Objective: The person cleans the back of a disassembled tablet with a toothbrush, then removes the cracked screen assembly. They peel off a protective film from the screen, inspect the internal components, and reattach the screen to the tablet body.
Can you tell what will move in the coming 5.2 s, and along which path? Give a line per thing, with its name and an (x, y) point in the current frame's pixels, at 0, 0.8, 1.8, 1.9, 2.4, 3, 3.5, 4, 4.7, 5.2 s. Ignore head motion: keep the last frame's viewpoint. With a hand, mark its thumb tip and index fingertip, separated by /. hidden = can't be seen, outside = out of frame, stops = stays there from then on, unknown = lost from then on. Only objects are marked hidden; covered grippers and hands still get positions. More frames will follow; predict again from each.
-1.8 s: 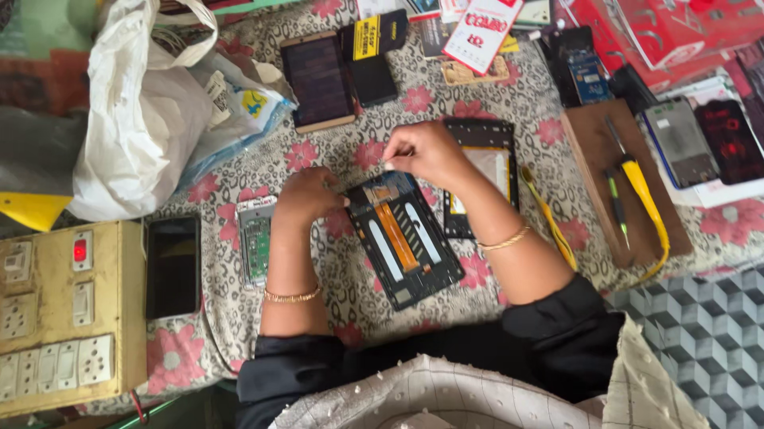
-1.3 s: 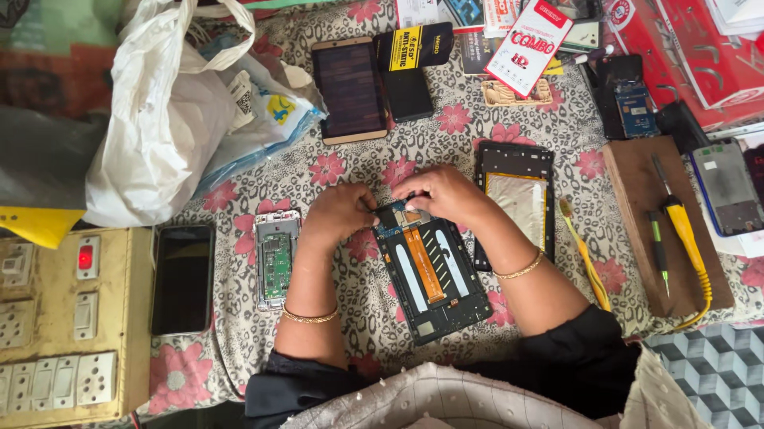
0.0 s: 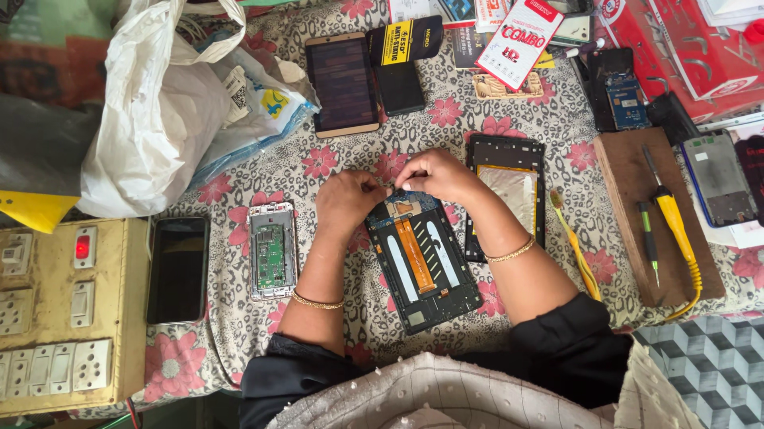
tablet screen assembly with cracked glass: (423, 262) (423, 263) (422, 262) (422, 262) (422, 261) (421, 260) (424, 265) (430, 277) (433, 280) (424, 278)
left hand: (390, 194)/(376, 192) (389, 194)/(378, 188) (379, 193)/(376, 185) (379, 193)/(376, 185) (379, 196)/(378, 188) (382, 207)/(385, 191) (391, 212)/(393, 200) (399, 214)/(396, 204) (404, 223)/(392, 218) (393, 223)/(386, 219)
right hand: (405, 189)/(398, 184) (417, 197)/(399, 194) (411, 187)/(402, 191) (407, 183)/(397, 184) (394, 190)/(393, 187) (408, 181)/(411, 178) (419, 178)/(417, 172) (414, 187)/(411, 184) (559, 101)/(560, 91) (631, 110)/(636, 104)

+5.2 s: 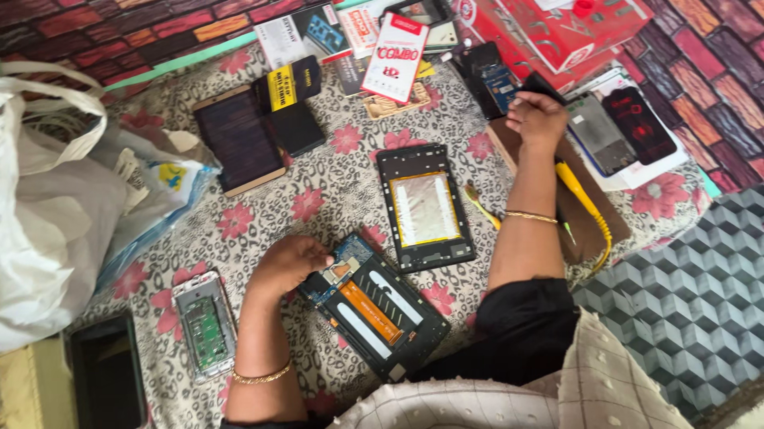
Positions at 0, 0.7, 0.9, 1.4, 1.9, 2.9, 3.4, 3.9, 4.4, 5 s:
tablet screen assembly with cracked glass: (375, 306) (372, 301) (369, 300) (367, 298) (367, 300) (382, 300) (377, 309) (378, 312) (290, 331) (303, 322)
left hand: (331, 263)/(324, 259) (331, 256)/(325, 256) (328, 252)/(324, 252) (321, 240)/(318, 248) (316, 239)/(319, 250) (328, 279)/(340, 246) (327, 279)/(338, 252) (322, 274)/(329, 253) (281, 261)/(280, 262) (311, 249)/(319, 247)
right hand: (517, 100)/(519, 94) (494, 108)/(492, 104) (492, 108)/(491, 102) (491, 110)/(492, 102) (483, 111)/(486, 105) (365, 188)/(359, 181) (352, 239)/(347, 236) (354, 242)/(351, 243) (352, 246)/(348, 252) (324, 262)/(318, 258)

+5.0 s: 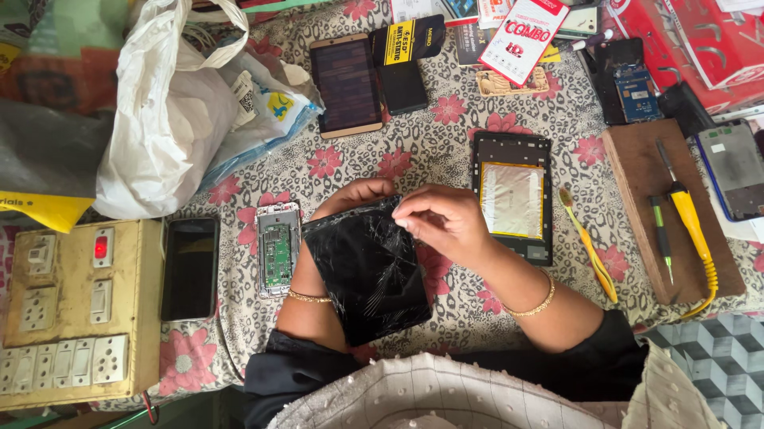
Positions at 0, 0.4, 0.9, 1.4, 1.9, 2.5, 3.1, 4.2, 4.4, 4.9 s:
tablet screen assembly with cracked glass: (368, 271) (369, 269) (375, 268) (420, 231) (420, 231) (422, 233) (422, 240) (430, 270) stops
left hand: (389, 203)/(396, 204) (328, 175)/(374, 177) (340, 145)/(357, 173) (391, 220)/(392, 176) (389, 210)/(373, 173) (410, 212)/(391, 168) (410, 210)/(385, 176) (412, 229)/(396, 198) (411, 235)/(398, 199) (422, 237)/(393, 200)
right hand: (404, 219)/(400, 213) (403, 200)/(405, 192) (414, 188)/(417, 181) (456, 148)/(462, 140) (456, 150)/(461, 142) (451, 153)/(455, 146) (445, 160)/(448, 152) (425, 188)/(424, 183) (429, 186)/(426, 181) (422, 189)/(420, 183)

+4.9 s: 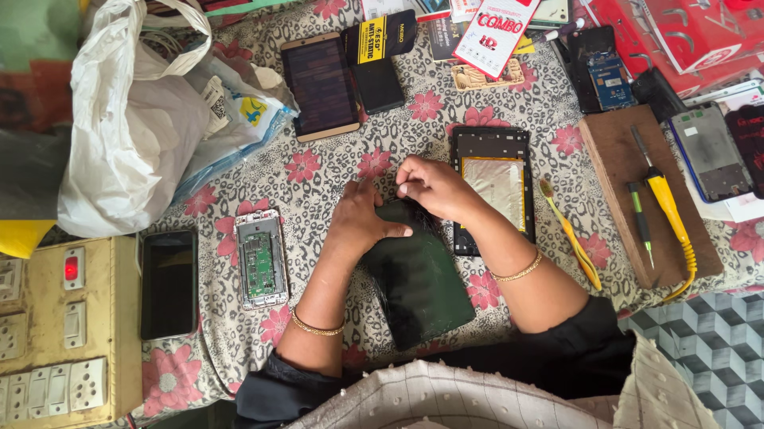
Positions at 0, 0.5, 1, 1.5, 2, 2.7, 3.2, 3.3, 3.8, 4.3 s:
left hand: (406, 237)/(376, 201) (403, 236)/(377, 209) (402, 234)/(380, 210) (403, 234)/(382, 209) (402, 235)/(386, 212) (402, 238)/(385, 210) (402, 239)/(385, 210) (402, 239)/(385, 211) (403, 238)/(387, 213) (407, 242)/(392, 219)
right hand: (404, 188)/(402, 183) (397, 183)/(396, 181) (420, 201)/(414, 194) (427, 226)/(430, 220) (408, 196)/(400, 189) (399, 208)/(391, 193) (399, 204)/(389, 193) (396, 206)/(389, 196) (401, 209)/(394, 198) (404, 215)/(394, 204)

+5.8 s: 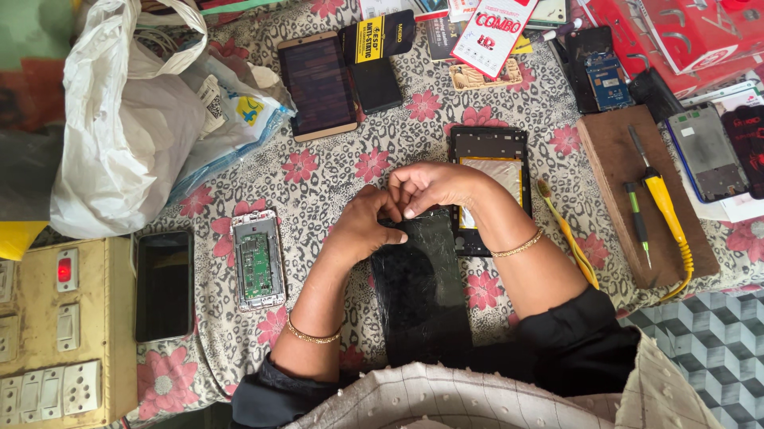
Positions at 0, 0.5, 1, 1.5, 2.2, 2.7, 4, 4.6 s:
right hand: (407, 217)/(398, 205) (407, 218)/(400, 208) (402, 208)/(401, 204) (407, 219)/(405, 211) (412, 212)/(406, 210) (417, 219)/(411, 212) (419, 218)/(407, 213) (417, 215)/(414, 205)

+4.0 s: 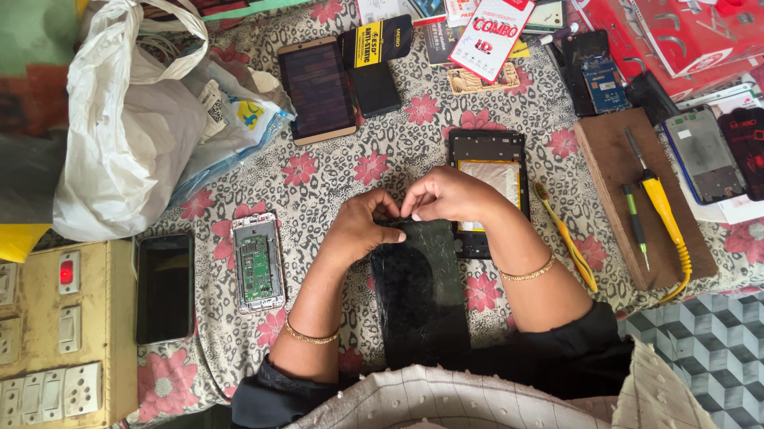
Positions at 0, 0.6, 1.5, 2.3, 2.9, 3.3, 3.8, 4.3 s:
tablet screen assembly with cracked glass: (418, 293) (417, 293) (422, 294) (389, 264) (400, 270) (397, 268) (395, 264) (397, 258)
left hand: (403, 239)/(394, 215) (403, 240)/(396, 213) (407, 251)/(413, 223) (359, 209)/(367, 191) (394, 193)/(362, 201) (395, 183)/(361, 201) (385, 179)/(355, 198) (385, 177)/(361, 188)
right hand: (418, 221)/(406, 215) (416, 217)/(413, 207) (427, 185)/(422, 191) (590, 102)/(588, 93) (611, 85)/(622, 67) (679, 92)/(685, 88) (495, 138)/(497, 119) (508, 134)/(521, 115)

